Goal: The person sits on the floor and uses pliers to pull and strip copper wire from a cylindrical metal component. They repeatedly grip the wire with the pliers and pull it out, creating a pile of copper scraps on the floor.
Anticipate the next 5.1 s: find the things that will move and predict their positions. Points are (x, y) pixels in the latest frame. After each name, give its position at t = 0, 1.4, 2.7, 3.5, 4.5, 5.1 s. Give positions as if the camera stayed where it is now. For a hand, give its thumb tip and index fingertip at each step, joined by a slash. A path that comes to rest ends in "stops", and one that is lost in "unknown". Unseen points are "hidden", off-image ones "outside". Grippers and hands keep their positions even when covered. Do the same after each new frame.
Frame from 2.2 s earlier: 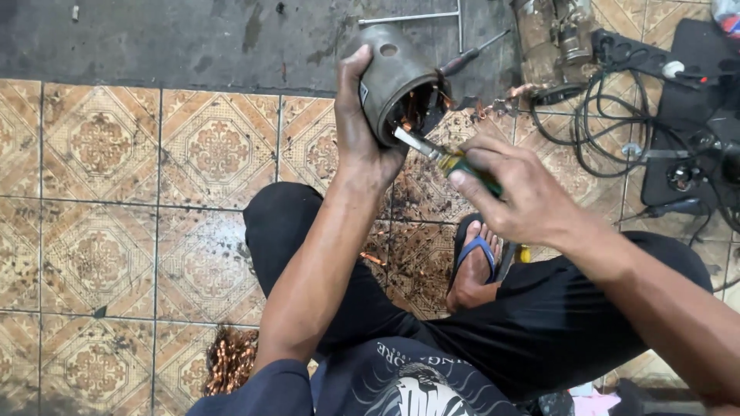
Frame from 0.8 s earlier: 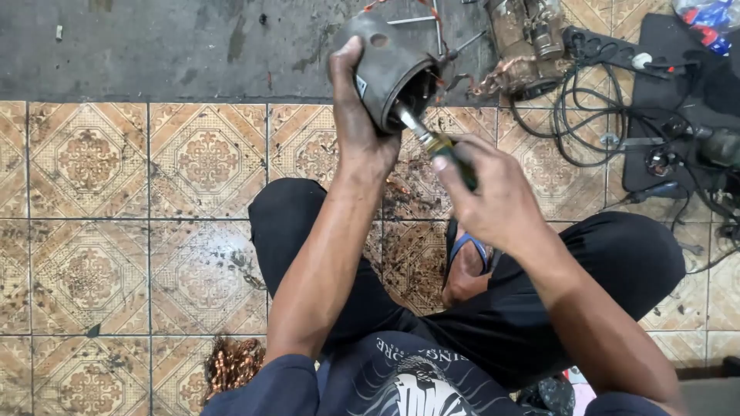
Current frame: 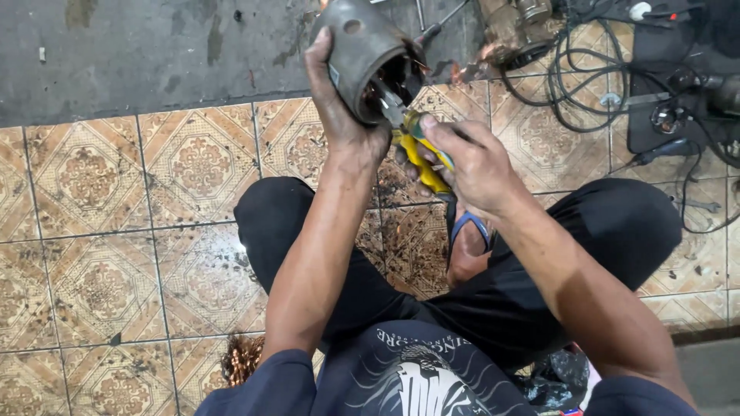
gray cylindrical motor housing: (367, 60) (358, 58) (478, 89) (427, 121) (325, 65) (325, 59)
yellow and green pliers: (414, 135) (503, 107) (548, 68) (457, 95) (405, 173) (434, 145)
long twisted copper strip: (465, 69) outside (377, 55) (412, 33) (371, 110) (391, 91)
left hand: (323, 37)/(356, 23) (348, 43)/(332, 17) (496, 154)/(449, 49) (441, 83)/(440, 79) (277, 51)/(301, 38) (265, 29)/(290, 22)
right hand: (425, 119)/(408, 150) (501, 119)/(480, 134) (480, 123)/(507, 84) (422, 166)/(468, 75) (425, 176)/(401, 186) (447, 152)/(420, 171)

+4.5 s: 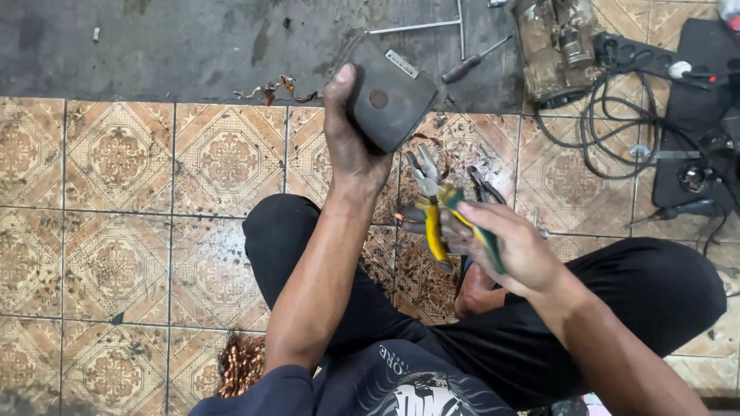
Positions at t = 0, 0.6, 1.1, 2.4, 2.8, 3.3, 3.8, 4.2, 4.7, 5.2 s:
gray cylindrical motor housing: (386, 92) (387, 88) (376, 67) (373, 103) (376, 105) (366, 110) (371, 102) (354, 85) (337, 99) (344, 104)
yellow and green pliers: (445, 205) (482, 183) (498, 188) (433, 149) (430, 144) (426, 145) (446, 159) (449, 196) (440, 187) (448, 186)
long twisted copper strip: (423, 141) (446, 125) (484, 134) (518, 84) (523, 91) (506, 113) (477, 136) (414, 136) (437, 148) (487, 108)
left hand: (346, 76)/(365, 63) (340, 55)/(358, 48) (334, 28)/(352, 33) (329, 86)/(355, 82) (335, 88)/(357, 82) (321, 73)/(343, 86) (320, 63)/(362, 69) (320, 55)/(349, 53) (285, 69)/(312, 77) (292, 83)/(328, 79)
right hand: (465, 210)/(439, 217) (495, 192)/(463, 206) (507, 205)/(485, 215) (423, 169)/(425, 164) (416, 162)/(425, 154) (404, 162)/(416, 148) (431, 183)/(429, 173) (437, 209)/(436, 211) (421, 203)/(426, 168) (427, 202)/(424, 170)

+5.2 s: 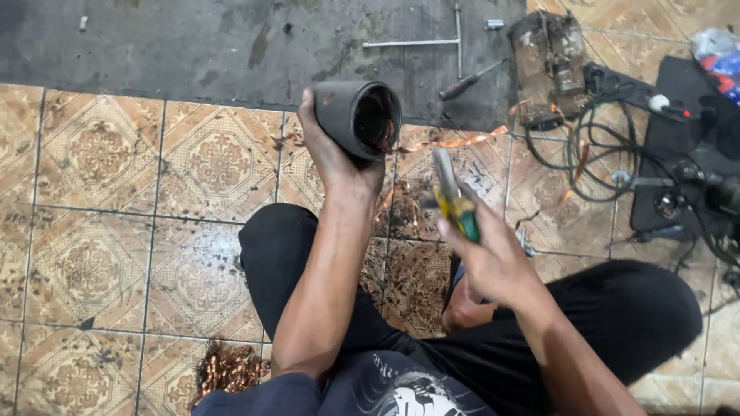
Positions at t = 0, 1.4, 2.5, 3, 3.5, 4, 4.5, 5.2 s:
gray cylindrical motor housing: (356, 118) (374, 120) (341, 106) (370, 114) (399, 113) (404, 116) (400, 104) (360, 122)
yellow and green pliers: (456, 206) (445, 216) (571, 264) (489, 193) (444, 224) (436, 223) (439, 202) (446, 178)
long twisted copper strip: (497, 132) (504, 225) (440, 185) (403, 239) (411, 226) (412, 232) (466, 249) (445, 206)
left hand: (307, 94)/(340, 91) (323, 95)/(376, 90) (272, 91)/(319, 76) (312, 89)/(355, 80) (342, 72)/(390, 66) (356, 81)/(398, 72) (365, 78)/(405, 69) (319, 98)/(349, 100)
right hand: (436, 221)/(431, 188) (432, 229)/(445, 195) (551, 286)/(550, 243) (515, 187)/(502, 200) (452, 210)/(438, 227) (449, 205)/(450, 245) (444, 202)/(451, 235) (451, 194)/(454, 200)

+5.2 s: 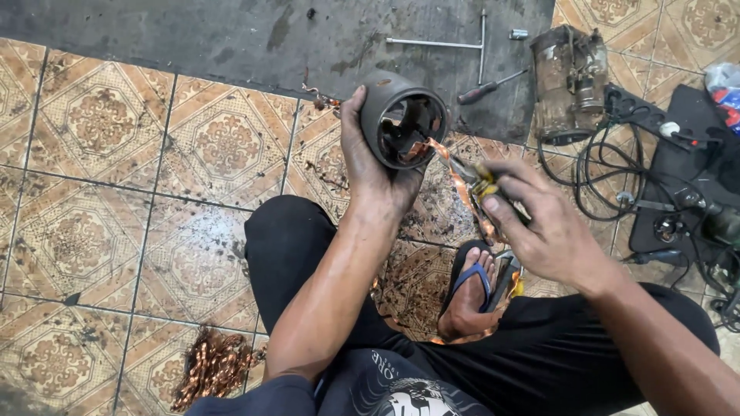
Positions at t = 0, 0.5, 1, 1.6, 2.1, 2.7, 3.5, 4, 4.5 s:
gray cylindrical motor housing: (401, 119) (440, 129) (449, 126) (435, 118) (437, 120) (442, 126) (452, 113) (458, 129) (463, 138)
yellow and green pliers: (481, 185) (485, 196) (475, 198) (475, 190) (475, 189) (477, 187) (468, 196) (488, 213) (487, 211)
long twisted copper strip: (480, 214) (500, 248) (512, 251) (487, 256) (486, 256) (471, 244) (471, 232) (489, 254) (479, 253)
left hand: (364, 90)/(391, 95) (417, 94)/(436, 97) (431, 100)/(450, 97) (414, 99)/(435, 91) (418, 100)/(429, 95) (432, 107)/(440, 101) (405, 107)/(479, 79) (432, 127)/(470, 94) (451, 140)/(451, 103)
right hand: (486, 202)/(485, 208) (487, 228)/(491, 198) (487, 197)/(494, 236) (472, 212)/(481, 220) (470, 211)/(482, 208) (477, 211)/(478, 209) (499, 183)/(453, 208) (489, 227)/(480, 240) (481, 229)/(482, 222)

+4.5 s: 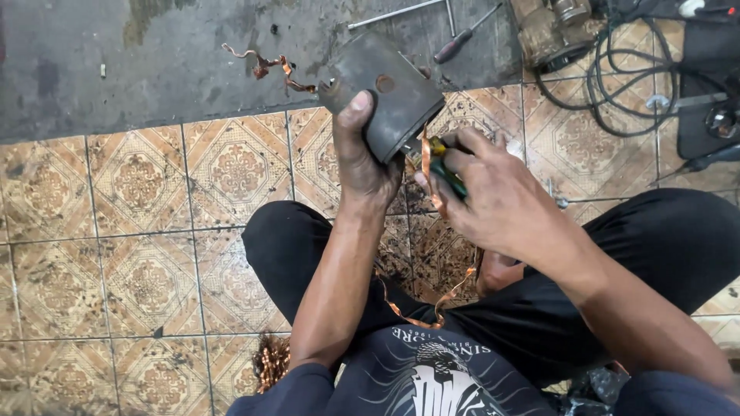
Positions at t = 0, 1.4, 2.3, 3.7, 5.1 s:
gray cylindrical motor housing: (384, 96) (375, 116) (463, 142) (398, 101) (412, 104)
yellow and green pliers: (434, 158) (504, 109) (515, 112) (442, 169) (455, 171)
long twisted copper strip: (437, 202) (414, 213) (531, 71) (447, 39) (436, 33)
left hand: (361, 101)/(368, 65) (367, 136)/(338, 72) (449, 105)/(475, 104) (382, 87)/(384, 71) (411, 89)/(404, 80)
right hand: (428, 178)/(436, 171) (494, 152)/(484, 130) (465, 186)/(511, 86) (455, 164)/(434, 170) (457, 146)/(436, 171)

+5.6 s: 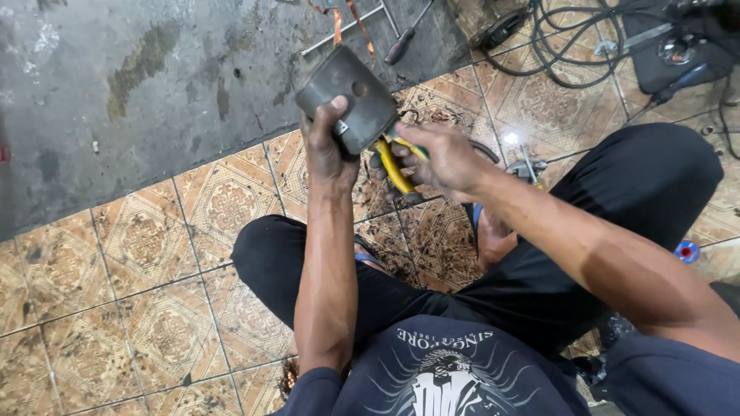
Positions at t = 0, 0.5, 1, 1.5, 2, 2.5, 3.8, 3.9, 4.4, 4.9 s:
gray cylindrical motor housing: (347, 99) (329, 99) (319, 102) (329, 98) (332, 103) (322, 109) (308, 106) (312, 102) (322, 120) (315, 122)
yellow and green pliers: (393, 148) (375, 148) (365, 149) (382, 149) (380, 144) (367, 155) (367, 172) (368, 169) (369, 170) (375, 172)
long twisted copper strip: (358, 23) (298, 35) (267, 21) outside outside (270, 48) (174, 99) (141, 131) outside outside
left hand: (342, 92)/(327, 77) (294, 84)/(312, 72) (269, 79)/(301, 66) (303, 77)/(318, 67) (296, 80)/(316, 77) (276, 82)/(309, 84) (265, 96)/(293, 80) (268, 90)/(293, 81) (296, 83)/(316, 97) (289, 88)/(302, 107)
right hand: (386, 122)/(386, 141) (379, 146)/(371, 175) (368, 164)/(371, 172) (383, 126)/(385, 147) (364, 155)/(375, 175) (369, 180)/(370, 159) (366, 175)/(380, 194) (377, 167)/(371, 178) (370, 150)/(388, 175) (380, 150)/(397, 176)

